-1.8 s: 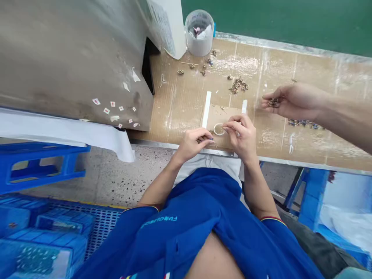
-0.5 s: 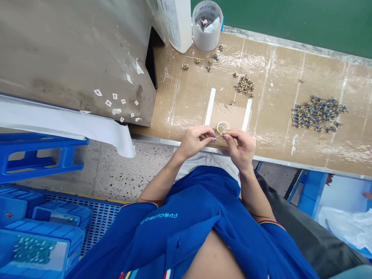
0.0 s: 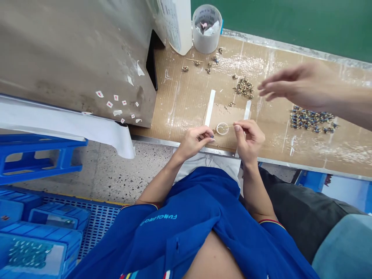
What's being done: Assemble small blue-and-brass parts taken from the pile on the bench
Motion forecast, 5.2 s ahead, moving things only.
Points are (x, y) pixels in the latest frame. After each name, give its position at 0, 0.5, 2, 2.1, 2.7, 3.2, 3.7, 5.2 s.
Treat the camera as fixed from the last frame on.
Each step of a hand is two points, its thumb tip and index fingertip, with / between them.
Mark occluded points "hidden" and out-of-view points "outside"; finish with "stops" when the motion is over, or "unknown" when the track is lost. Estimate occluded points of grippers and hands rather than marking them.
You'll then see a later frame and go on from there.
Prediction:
small blue part: (212, 139) (212, 139) (219, 145) (219, 145) (219, 144) (219, 146) (220, 144) hidden
left hand: (216, 139)/(212, 140) (214, 140)/(211, 140) (220, 145)/(218, 146) (220, 145)/(217, 145) (222, 145)/(215, 146) (221, 145)/(215, 147) (223, 147)/(219, 145) (36, 94)/(59, 113)
right hand: (236, 125)/(232, 126) (242, 106)/(238, 109) (227, 143)/(222, 139) (225, 142)/(223, 138) (222, 144)/(222, 145) (222, 146)/(222, 150) (223, 145)/(222, 145) (291, 125)/(296, 126)

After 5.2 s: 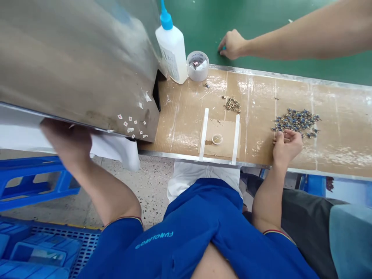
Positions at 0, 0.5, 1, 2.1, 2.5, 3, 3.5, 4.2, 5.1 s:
thin wooden glue pick: hidden hidden hidden (241, 135) (219, 137) (220, 137) (222, 136) (220, 143) (217, 144)
right hand: (278, 132)/(282, 133) (282, 135)/(282, 137) (284, 136)/(281, 137) (245, 135)/(244, 135) (220, 137)/(219, 139) (223, 136)/(220, 138) (227, 133)/(225, 134) (225, 140)/(223, 141) (221, 143)/(219, 144)

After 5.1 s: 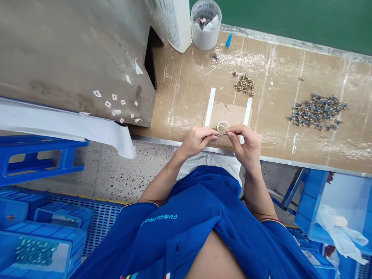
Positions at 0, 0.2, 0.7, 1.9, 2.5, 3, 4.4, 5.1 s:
thin wooden glue pick: (223, 134) (223, 134) (226, 127) hidden hidden hidden hidden hidden
small blue part: (216, 137) (216, 137) (215, 138) (216, 139) (219, 140) (218, 140) (225, 137) (222, 139)
small brass fitting: hidden hidden hidden (238, 134) (223, 138) stops
left hand: (217, 137)/(221, 137) (217, 137)/(220, 136) (215, 136)/(219, 138) (217, 138)/(219, 140) (219, 140)/(218, 142) (219, 140)/(214, 143) (225, 136)/(226, 138) (224, 135)/(222, 140)
right hand: (228, 133)/(225, 134) (227, 133)/(225, 134) (230, 127)/(226, 127) (237, 134)/(236, 134) (222, 139)/(222, 140) (220, 140)/(221, 143) (223, 137)/(222, 139) (223, 138)/(222, 141)

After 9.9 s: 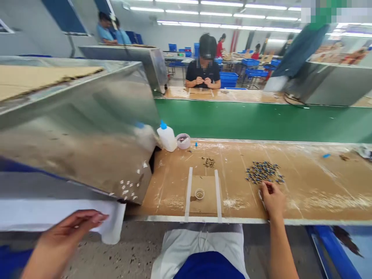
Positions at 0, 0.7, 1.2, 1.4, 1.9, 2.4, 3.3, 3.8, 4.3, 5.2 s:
thin wooden glue pick: hidden hidden hidden (203, 191) (203, 191) (200, 199) (198, 200) (202, 194) hidden hidden
right hand: (261, 181)/(260, 184) (262, 182)/(265, 185) (209, 194)/(210, 190) (203, 192)/(203, 193) (204, 190)/(203, 192) (204, 195)/(204, 197) (201, 199)/(199, 201) (204, 193)/(204, 196) (215, 170)/(215, 167) (200, 204)/(203, 206)

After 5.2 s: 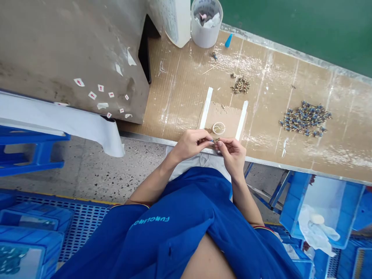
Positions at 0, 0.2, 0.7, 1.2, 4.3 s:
left hand: (213, 142)/(210, 144) (214, 143)/(210, 144) (212, 144)/(208, 147) (212, 144)/(209, 147) (157, 150)/(150, 145)
right hand: (218, 141)/(217, 141) (217, 142)/(216, 142) (214, 145)/(214, 147) (213, 144)/(214, 148) (296, 137)/(292, 142)

